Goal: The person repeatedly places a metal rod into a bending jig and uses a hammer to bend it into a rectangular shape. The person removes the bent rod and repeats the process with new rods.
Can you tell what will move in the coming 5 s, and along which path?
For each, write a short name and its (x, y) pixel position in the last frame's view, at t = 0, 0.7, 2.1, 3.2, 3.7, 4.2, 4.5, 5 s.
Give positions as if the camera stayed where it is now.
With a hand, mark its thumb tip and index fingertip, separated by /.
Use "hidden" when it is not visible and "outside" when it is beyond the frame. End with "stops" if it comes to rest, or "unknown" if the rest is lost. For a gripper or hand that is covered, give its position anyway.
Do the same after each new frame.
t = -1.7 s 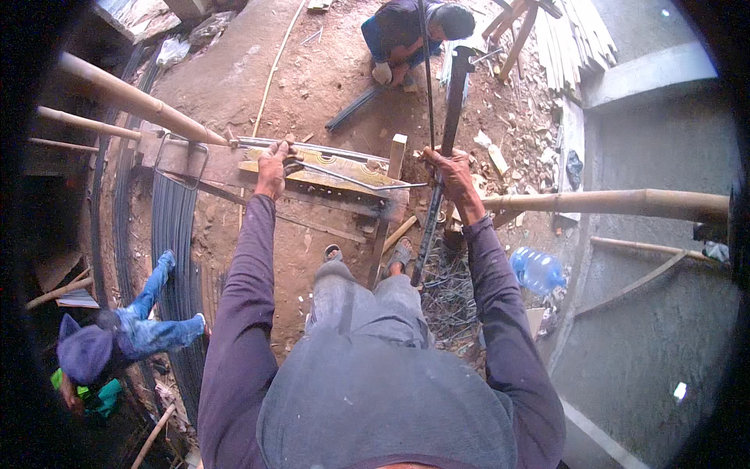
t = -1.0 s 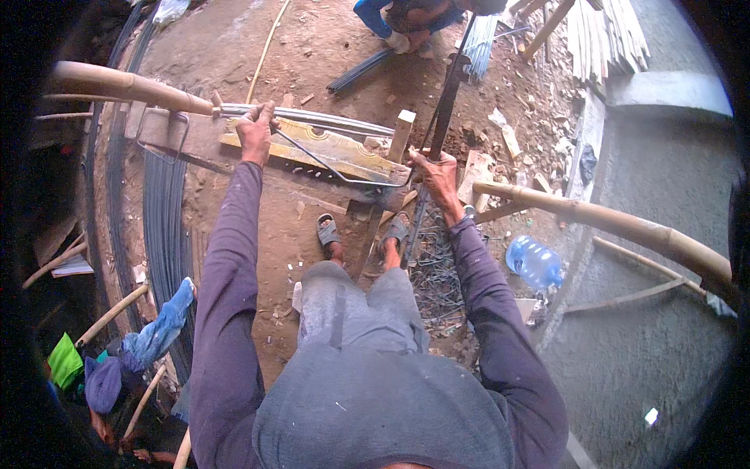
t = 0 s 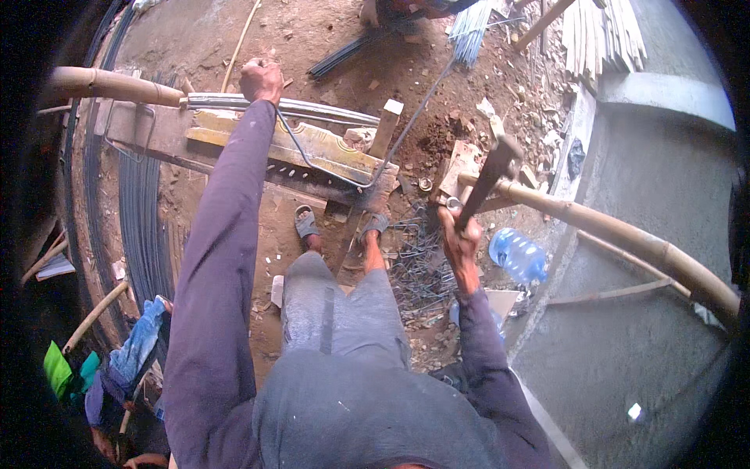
bent steel rod: (346, 179) (348, 180) (353, 181) (348, 174) (349, 173) (353, 153) (346, 156) (344, 161)
long metal rebar bending wrench: (469, 211) (446, 229) (414, 307) (398, 269) (395, 281) (418, 266) (417, 269) (411, 262)
left hand: (271, 54)/(264, 68) (275, 60)/(269, 73) (211, 148)/(218, 147) (213, 120)/(219, 126) (213, 140)/(215, 153) (216, 158)/(219, 168) (203, 162)/(208, 172) (195, 168)/(197, 183)
right hand: (442, 214)/(446, 212) (439, 238)/(452, 237) (398, 312)/(404, 318) (379, 270)/(383, 271) (384, 285)/(389, 284) (413, 278)/(416, 271) (408, 272)/(414, 272) (396, 263)/(400, 270)

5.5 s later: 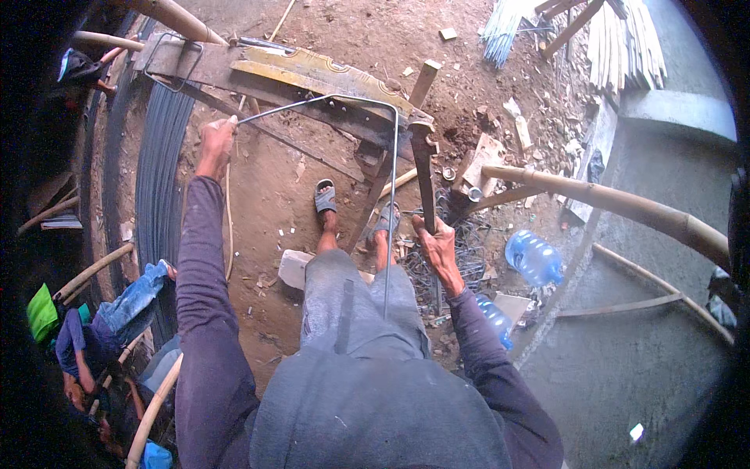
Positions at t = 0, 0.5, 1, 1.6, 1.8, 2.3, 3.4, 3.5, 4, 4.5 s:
bent steel rod: (377, 103) (378, 103) (388, 117) (380, 117) (379, 115) (387, 114) (378, 123) stops
long metal rebar bending wrench: (430, 223) (410, 213) (386, 230) (377, 226) (376, 227) (385, 236) (390, 232) (427, 235) (477, 172) (485, 142)
left hand: (234, 117)/(234, 133) (234, 108)/(234, 121) (243, 114)/(245, 127) (236, 110)/(238, 124) (238, 112)/(239, 125) (229, 114)/(232, 126) (245, 123)/(246, 132) stops
right hand: (415, 220)/(417, 225) (380, 218)/(388, 222) (365, 233)/(372, 238) (360, 232)/(367, 232) (360, 231)/(368, 239) (369, 239)/(373, 238) (383, 245)/(381, 235) (421, 248)/(418, 235) (477, 174)/(483, 174) (481, 144)/(486, 140)

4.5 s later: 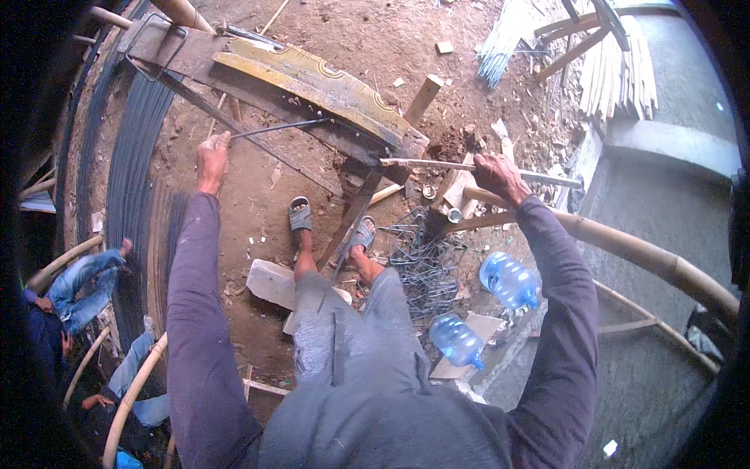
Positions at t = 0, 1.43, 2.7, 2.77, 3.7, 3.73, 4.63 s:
bent steel rod: (368, 137) (345, 174) (343, 167) (343, 168) (368, 159) (368, 159) (354, 165)
long metal rebar bending wrench: (478, 169) (466, 145) (470, 176) (470, 177) (481, 162) (481, 162) (465, 117)
left hand: (224, 129)/(224, 140) (214, 147)/(217, 153) (214, 140)/(216, 150) (214, 140)/(216, 150) (220, 140)/(222, 149) (220, 140)/(223, 149) (213, 145)/(214, 154)
right hand: (474, 171)/(479, 166) (495, 128)/(491, 122) (503, 171)/(505, 165) (503, 167)/(504, 162) (508, 151)/(504, 144) (508, 150)/(504, 142) (482, 91)/(487, 94)

